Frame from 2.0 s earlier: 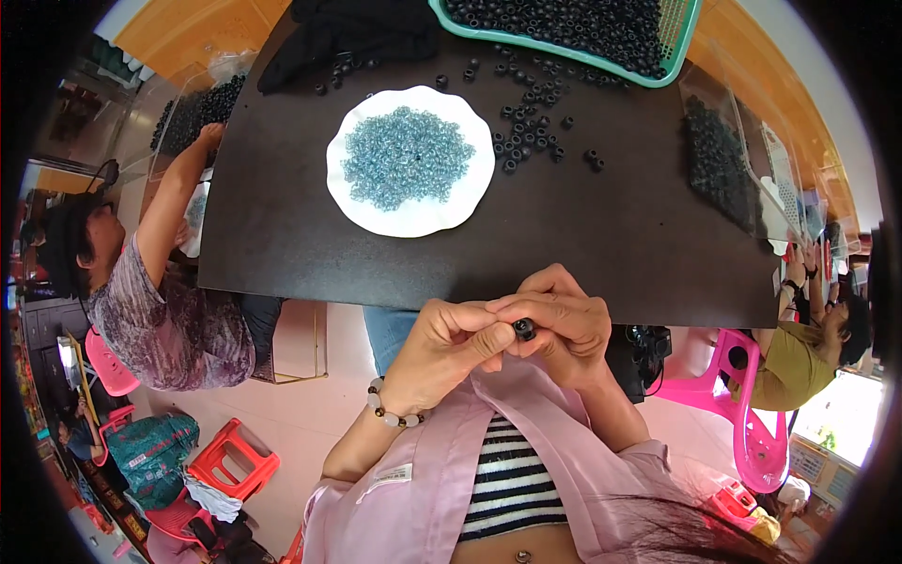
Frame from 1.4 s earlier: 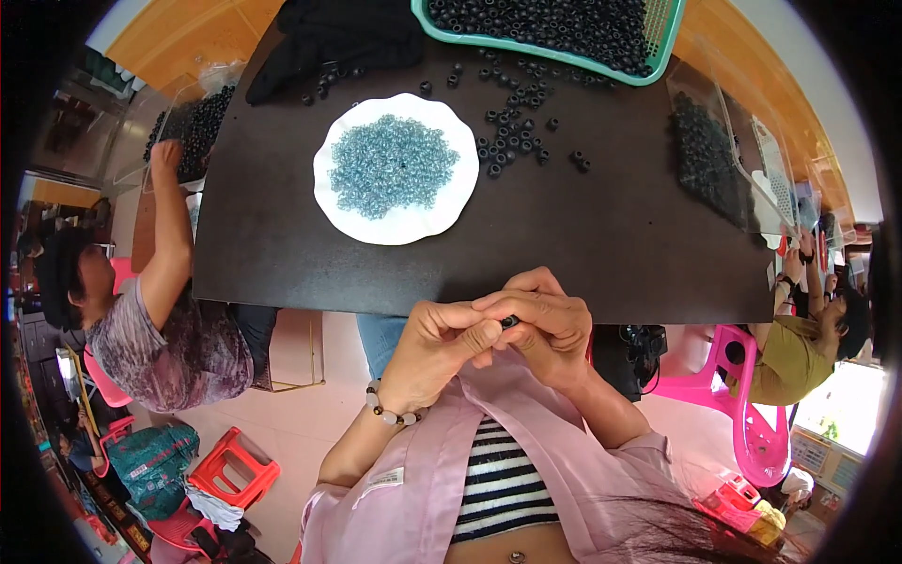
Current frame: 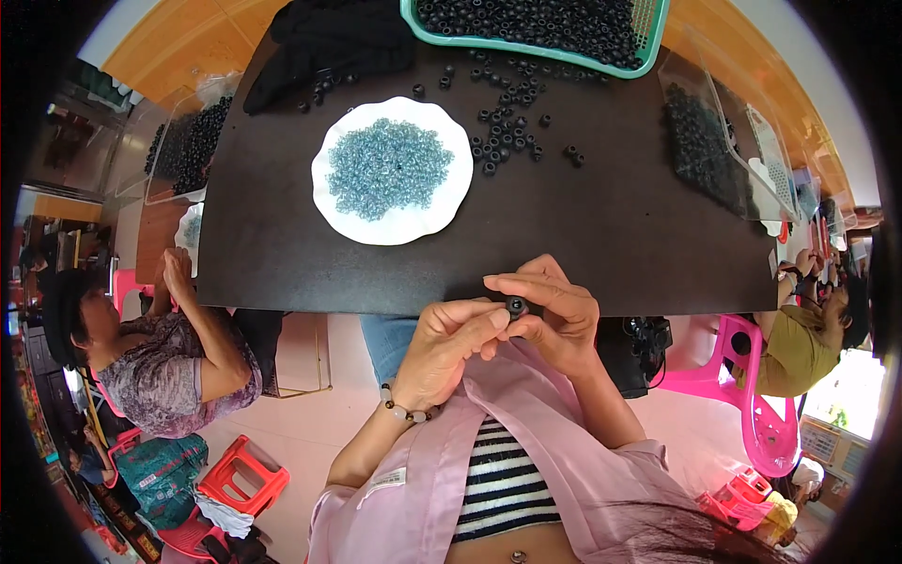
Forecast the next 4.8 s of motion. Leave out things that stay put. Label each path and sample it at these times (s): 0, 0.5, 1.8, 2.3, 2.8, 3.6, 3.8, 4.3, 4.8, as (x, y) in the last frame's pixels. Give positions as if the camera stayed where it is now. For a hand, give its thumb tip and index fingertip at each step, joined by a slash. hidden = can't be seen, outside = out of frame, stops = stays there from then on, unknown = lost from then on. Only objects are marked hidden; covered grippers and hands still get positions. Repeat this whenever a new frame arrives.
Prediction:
large black bead: (516, 306) (517, 305) (491, 286) (501, 293) hidden hidden hidden hidden hidden
large black bead: (578, 159) (578, 159) (578, 159) (578, 159) (578, 159) (578, 159) (578, 160) (557, 216) (521, 270)
left hand: (496, 313)/(512, 316) (502, 317)/(515, 314) (470, 279)/(491, 298) (479, 285)/(503, 300) (471, 264)/(497, 262) (472, 270)/(494, 258) (473, 272)/(494, 259) (487, 270)/(505, 263) (495, 275)/(516, 270)
right hand: (514, 338)/(501, 284) (513, 337)/(500, 285) (501, 308)/(511, 290) (492, 313)/(501, 274) (658, 186)/(661, 162) (590, 165)/(588, 139) (584, 171)/(585, 148) (567, 221)/(555, 201) (527, 280)/(523, 263)

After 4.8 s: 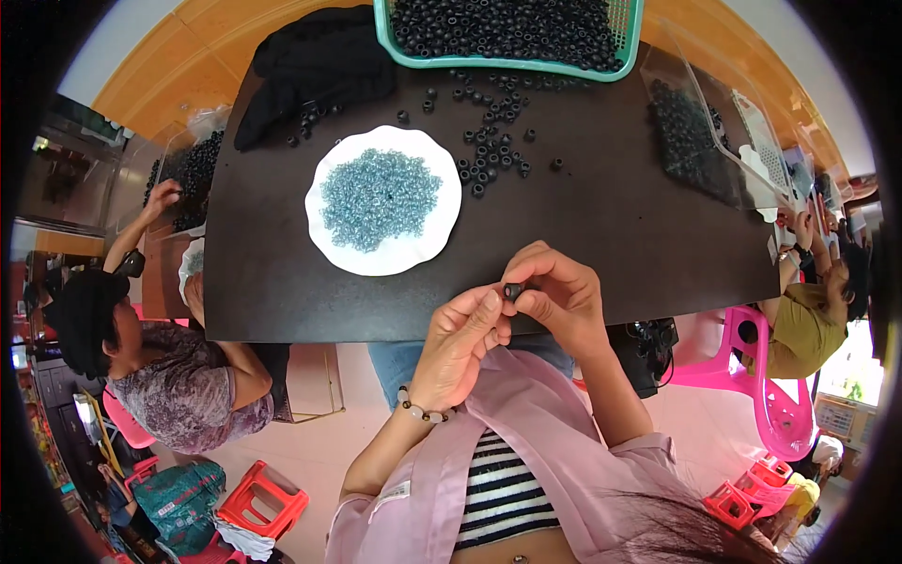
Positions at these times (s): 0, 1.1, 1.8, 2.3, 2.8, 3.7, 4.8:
large black bead: (513, 292) (489, 314) (454, 305) (448, 301) (450, 302) (457, 305) (438, 298)
left hand: (489, 298)/(510, 290) (470, 306)/(499, 306) (438, 305)/(465, 299) (430, 300)/(458, 292) (434, 301)/(462, 293) (439, 302)/(468, 300) (421, 297)/(451, 291)
right hand: (520, 301)/(515, 284) (501, 322)/(496, 303) (513, 148)/(507, 136) (510, 127)/(504, 122) (507, 134)/(508, 127) (472, 207)/(465, 196) (407, 195)/(403, 200)

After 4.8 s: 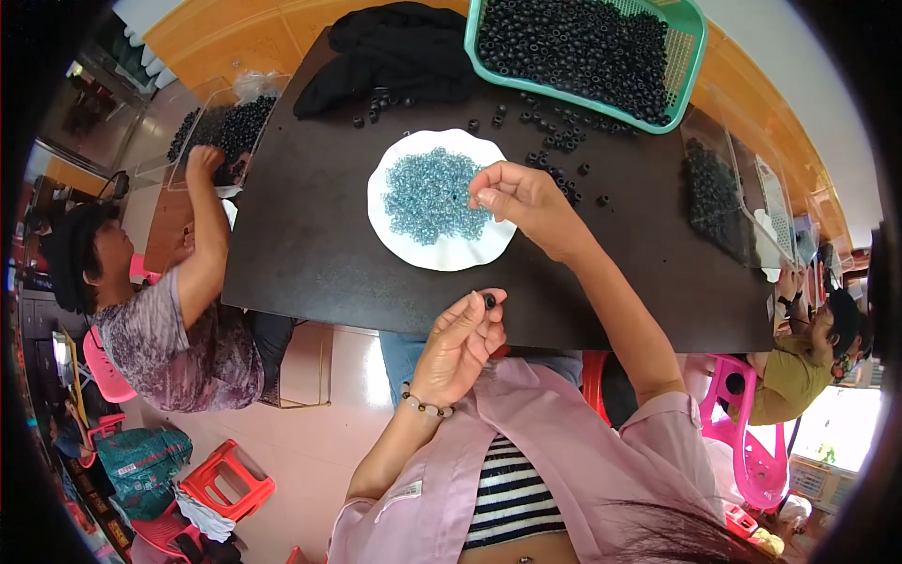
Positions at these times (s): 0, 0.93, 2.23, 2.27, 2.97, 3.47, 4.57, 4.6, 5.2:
large black bead: (489, 300) (493, 297) (519, 308) (519, 308) (519, 308) (524, 301) (533, 301) stops
small black insert: hidden (510, 284) (540, 221) stops
small black insert: hidden hidden hidden hidden hidden (573, 228) (540, 297) (540, 298) (542, 304)
left hand: (473, 297)/(501, 296) (473, 295)/(500, 294) (504, 304)/(527, 302) (504, 304)/(527, 303) (504, 304)/(529, 304) (509, 297)/(531, 298) (516, 302)/(531, 298) (516, 302)/(531, 298) (517, 309)/(532, 309)
right hand: (480, 198)/(473, 202) (519, 281)/(511, 275) (588, 158)/(583, 150) (585, 156)/(579, 148) (554, 155)/(547, 145) (583, 224)/(575, 224) (550, 298)/(547, 298) stops

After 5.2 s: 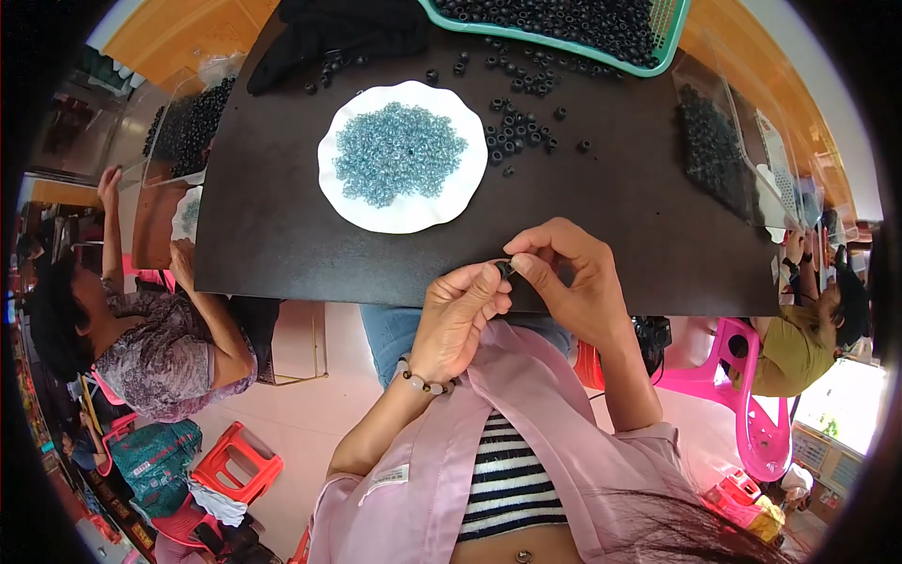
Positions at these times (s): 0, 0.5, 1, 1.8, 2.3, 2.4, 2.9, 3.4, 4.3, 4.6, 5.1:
large black bead: (503, 268) (505, 273) (507, 279) (507, 286) (498, 305) (498, 302) (506, 309) (505, 312) (507, 323) (510, 338) (505, 300)
small black insert: (510, 264) (512, 270) (517, 278) (516, 287) hidden hidden hidden hidden hidden hidden hidden
left hand: (485, 269)/(503, 269) (487, 272)/(505, 277) (486, 274)/(506, 283) (492, 281)/(507, 293) (485, 297)/(498, 311) (478, 294)/(496, 308) (486, 297)/(498, 321) (491, 298)/(496, 325) (494, 311)/(498, 335) (498, 328)/(507, 339) (487, 295)/(504, 310)
right hand: (521, 260)/(518, 253) (521, 271)/(518, 262) (524, 284)/(525, 269) (533, 292)/(532, 279) (512, 336)/(487, 288) (509, 334)/(489, 287) (515, 328)/(501, 289) (526, 328)/(507, 285) (516, 335)/(496, 304) (513, 344)/(499, 314) (515, 315)/(498, 281)

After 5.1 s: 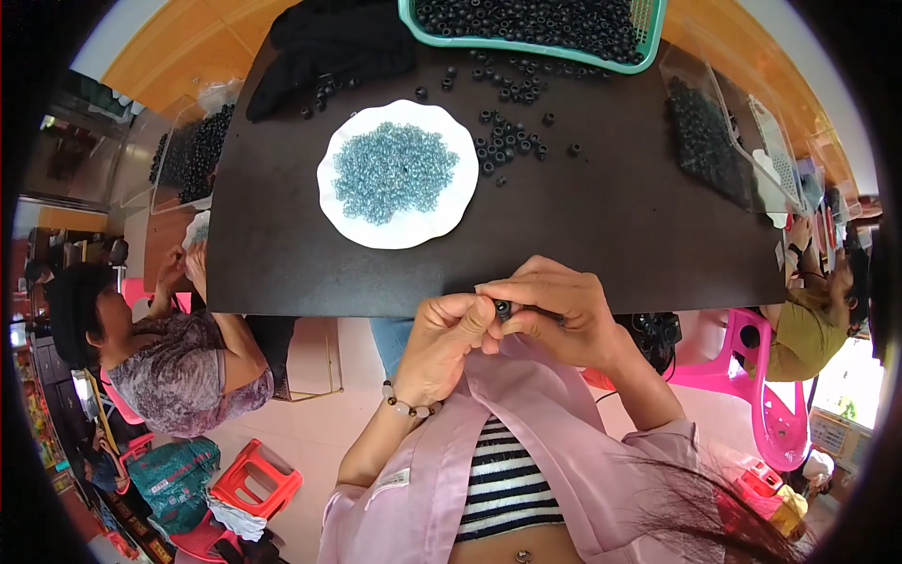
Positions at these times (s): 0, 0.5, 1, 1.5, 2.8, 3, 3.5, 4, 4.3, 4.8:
large black bead: (502, 307) (512, 298) (515, 298) (523, 298) hidden hidden hidden hidden hidden hidden
large black bead: (574, 149) (574, 149) (574, 149) (574, 149) (574, 149) (574, 149) (574, 149) (574, 149) (574, 149) (538, 211)
left hand: (484, 304)/(502, 318) (493, 291)/(504, 315) (499, 285)/(511, 312) (503, 283)/(517, 314) (468, 269)/(483, 254) (463, 273)/(479, 257) (462, 270)/(484, 262) (466, 268)/(489, 264) (466, 266)/(490, 263) (478, 262)/(501, 262)
right hand: (513, 321)/(493, 289) (516, 328)/(502, 276) (523, 308)/(512, 279) (527, 316)/(517, 278) (753, 118)/(749, 113) (679, 91)/(676, 92) (583, 86)/(578, 74) (583, 115)/(580, 108) (588, 152)/(585, 141) (547, 223)/(546, 199)

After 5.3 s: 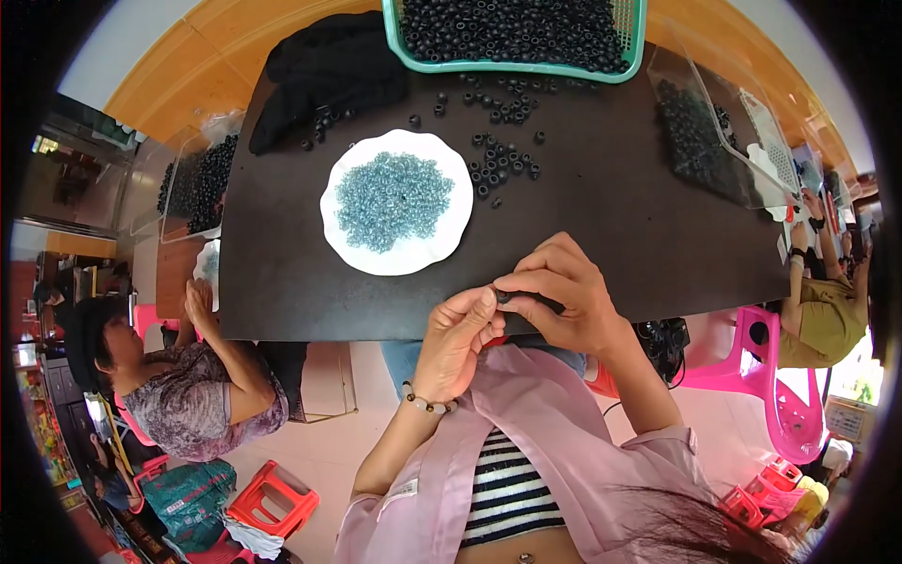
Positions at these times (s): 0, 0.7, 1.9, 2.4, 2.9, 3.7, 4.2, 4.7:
large black bead: (502, 295) (498, 299) (461, 287) (452, 294) (441, 294) (411, 302) (414, 299) (418, 297)
left hand: (484, 294)/(502, 296) (484, 296)/(497, 293) (445, 283)/(466, 289) (436, 295)/(458, 296) (430, 297)/(444, 286) (400, 307)/(416, 294) (401, 302)/(417, 285) (405, 301)/(422, 278)
right hand: (519, 299)/(508, 282) (510, 310)/(504, 288) (516, 271)/(503, 254) (530, 227)/(517, 213) (509, 208)/(498, 193) (428, 209)/(420, 201) (426, 216)/(423, 208) (424, 204)/(423, 200)

